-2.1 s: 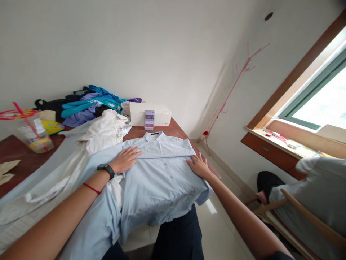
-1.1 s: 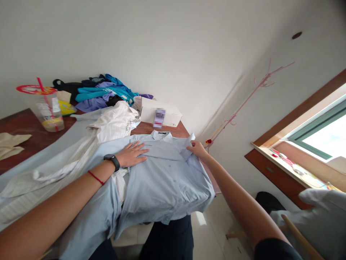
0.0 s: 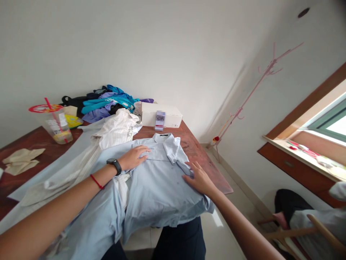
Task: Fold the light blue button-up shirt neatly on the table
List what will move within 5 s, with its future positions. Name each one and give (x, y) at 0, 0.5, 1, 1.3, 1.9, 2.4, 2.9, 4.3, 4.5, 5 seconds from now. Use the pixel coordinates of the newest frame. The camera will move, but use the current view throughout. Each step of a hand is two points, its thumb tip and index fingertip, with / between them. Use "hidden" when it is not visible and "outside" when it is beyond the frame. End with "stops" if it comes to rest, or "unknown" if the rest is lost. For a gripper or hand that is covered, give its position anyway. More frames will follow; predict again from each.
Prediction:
light blue button-up shirt: (158, 181) (164, 182) (162, 186) (161, 184) (157, 181) (155, 182) (162, 189) (174, 180) (173, 184) (173, 186)
left hand: (148, 156)/(151, 152) (181, 158)/(181, 150) (174, 143)/(169, 137) (172, 138)/(170, 136) (168, 139)/(165, 138) (164, 140)/(163, 138) (181, 179)/(186, 170) (118, 202)/(122, 185) (72, 205)/(84, 190) (80, 185)/(87, 177)
right hand: (185, 176)/(185, 163) (207, 205)/(213, 203) (202, 228)/(199, 227) (202, 232)/(198, 232) (190, 234)/(182, 230) (188, 240)/(181, 229) (196, 196)/(197, 199) (211, 173)/(210, 171) (215, 180)/(215, 173) (195, 187)/(191, 177)

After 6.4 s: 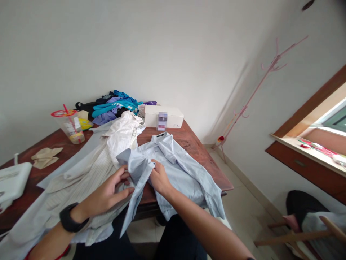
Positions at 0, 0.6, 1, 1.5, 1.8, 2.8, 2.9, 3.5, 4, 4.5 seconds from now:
light blue button-up shirt: (173, 175) (172, 178) (170, 177) (168, 172) (169, 172) stops
right hand: (148, 165)/(145, 171) (139, 198)/(145, 178) (142, 232)/(135, 215) (174, 149)/(173, 145) (178, 146)/(180, 144) (181, 146)/(180, 148) (181, 147)/(180, 149) (180, 146)/(178, 149) (180, 147)/(178, 149) (176, 146)/(177, 148)

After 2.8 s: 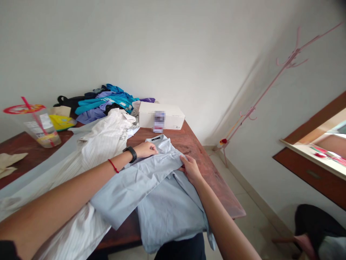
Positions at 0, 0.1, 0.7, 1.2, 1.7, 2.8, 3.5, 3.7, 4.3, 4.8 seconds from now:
left hand: (160, 151)/(153, 154) (157, 153)/(151, 155) (162, 153)/(161, 153) (156, 155)/(159, 156) (152, 159)/(156, 148) (167, 176)/(170, 158) unknown
right hand: (180, 155)/(178, 157) (179, 156)/(178, 158) (178, 155)/(175, 158) (178, 156)/(176, 158) (173, 154)/(174, 156) (174, 153)/(172, 152) (174, 153)/(172, 152) (177, 153)/(175, 152) (175, 156)/(178, 155) (176, 156)/(178, 155)

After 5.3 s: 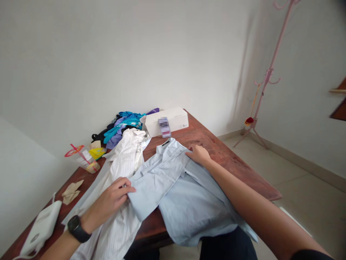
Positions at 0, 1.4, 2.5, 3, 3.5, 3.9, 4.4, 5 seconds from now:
light blue button-up shirt: (183, 188) (190, 185) (199, 181) (196, 173) (204, 172) (204, 173) (201, 170) (192, 176)
left hand: (127, 190)/(136, 191) (155, 213)/(173, 209) (172, 197)/(172, 198) (185, 191)/(184, 193) (198, 177)/(193, 187) (203, 204)/(200, 187) (164, 173)/(165, 174) (145, 177)/(146, 176)
right hand: (187, 153)/(189, 151) (187, 153)/(190, 152) (207, 150)/(209, 150) (220, 199)/(216, 191) (223, 211)/(226, 197) (267, 224)/(257, 218) (277, 207)/(264, 198) (249, 183)/(252, 187)

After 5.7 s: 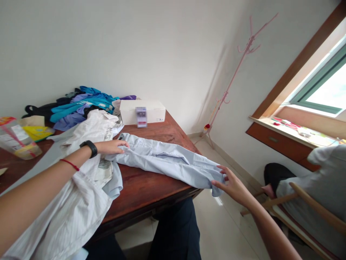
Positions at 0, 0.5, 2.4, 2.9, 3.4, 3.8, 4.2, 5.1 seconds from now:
light blue button-up shirt: (168, 160) (168, 160) (170, 158) (175, 159) (181, 162) (179, 163) (155, 157) (157, 157)
left hand: (123, 151)/(128, 150) (161, 163)/(162, 156) (140, 152)/(139, 144) (154, 153)/(156, 143) (158, 163)/(160, 152) (159, 160)/(165, 147) unknown
right hand: (213, 180)/(216, 167) (217, 177)/(219, 173) (212, 173)/(209, 173) (214, 172)/(214, 175) (229, 160)/(229, 155) (213, 138)/(209, 130) (181, 137)/(179, 133) (161, 146)/(164, 150)

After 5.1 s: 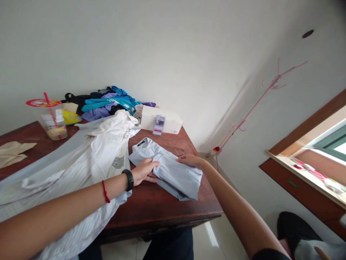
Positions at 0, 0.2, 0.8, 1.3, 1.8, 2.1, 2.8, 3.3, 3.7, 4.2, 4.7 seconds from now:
light blue button-up shirt: (170, 170) (170, 168) (169, 168) (174, 172) (176, 173) (175, 174) (176, 175) (175, 175) (175, 174) (173, 171) (173, 172)
left hand: (162, 163)/(161, 163) (162, 164)/(158, 163) (155, 160)/(154, 154) (163, 165)/(161, 171) (165, 174)/(166, 177) (163, 178)/(165, 179) (161, 179)/(164, 179) (161, 179)/(164, 179) (161, 178)/(164, 178) (155, 170)/(158, 166) (153, 176)/(157, 162)
right hand: (176, 159)/(177, 164) (178, 157)/(179, 161) (179, 159)/(179, 161) (187, 160)/(182, 161) (194, 164)/(187, 159) (192, 167)/(185, 163) (192, 165)/(185, 159) (193, 166)/(187, 160) (195, 153)/(190, 151) stops

